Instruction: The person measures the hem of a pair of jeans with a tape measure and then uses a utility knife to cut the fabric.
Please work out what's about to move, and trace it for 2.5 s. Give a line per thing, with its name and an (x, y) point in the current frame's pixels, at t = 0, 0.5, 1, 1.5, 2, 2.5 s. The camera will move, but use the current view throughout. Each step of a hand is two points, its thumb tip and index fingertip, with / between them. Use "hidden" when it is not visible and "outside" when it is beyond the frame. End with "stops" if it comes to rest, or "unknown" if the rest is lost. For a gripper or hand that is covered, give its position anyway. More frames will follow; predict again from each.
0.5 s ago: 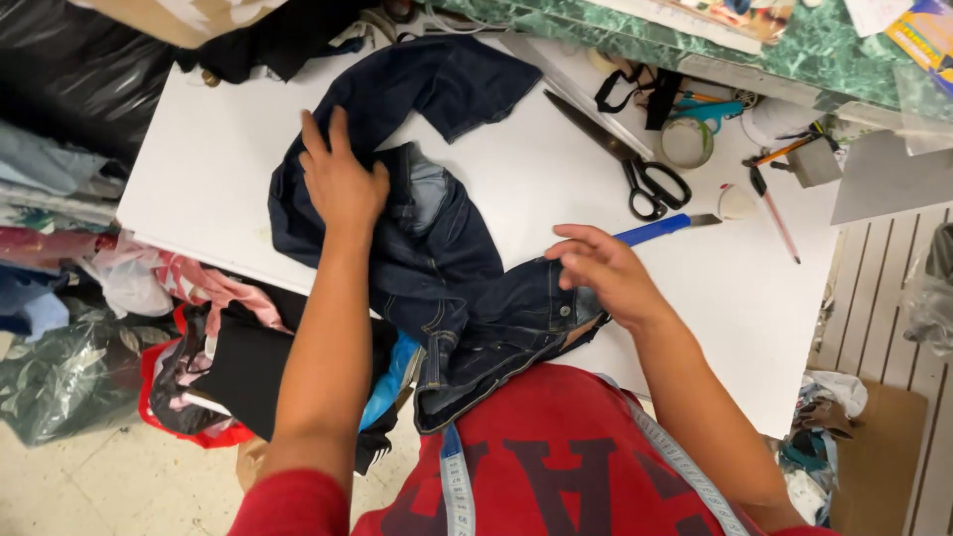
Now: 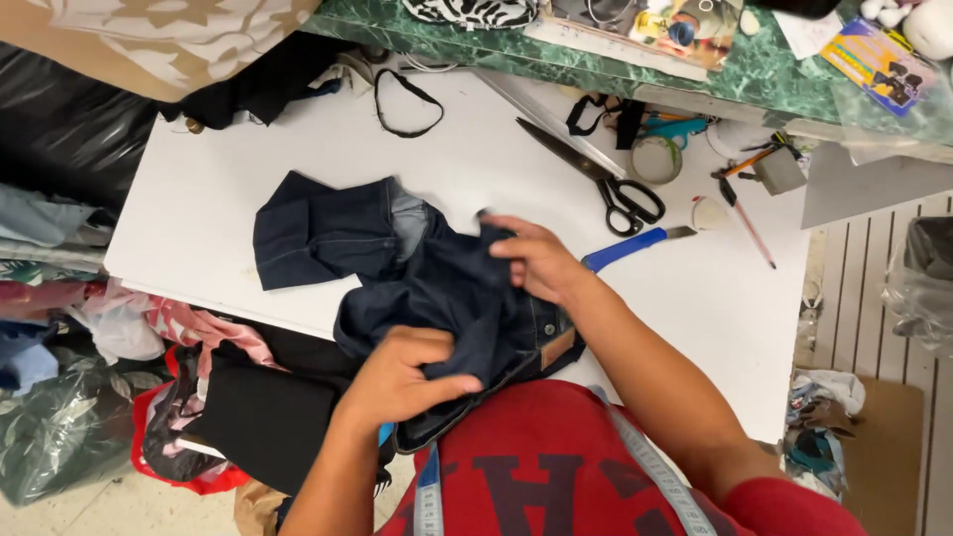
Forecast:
dark blue jeans: (432, 298) (427, 288) (414, 298) (412, 285) (431, 280) (402, 282)
left hand: (477, 379)/(431, 386) (362, 301)/(311, 271) (478, 337)/(458, 304) (432, 280)/(431, 265) (421, 271)/(419, 213) (284, 241)/(254, 211)
right hand: (492, 245)/(488, 216) (619, 284)/(604, 248) (604, 127)/(614, 124) (542, 199)/(532, 190) (546, 241)/(568, 218) (638, 237)/(651, 205)

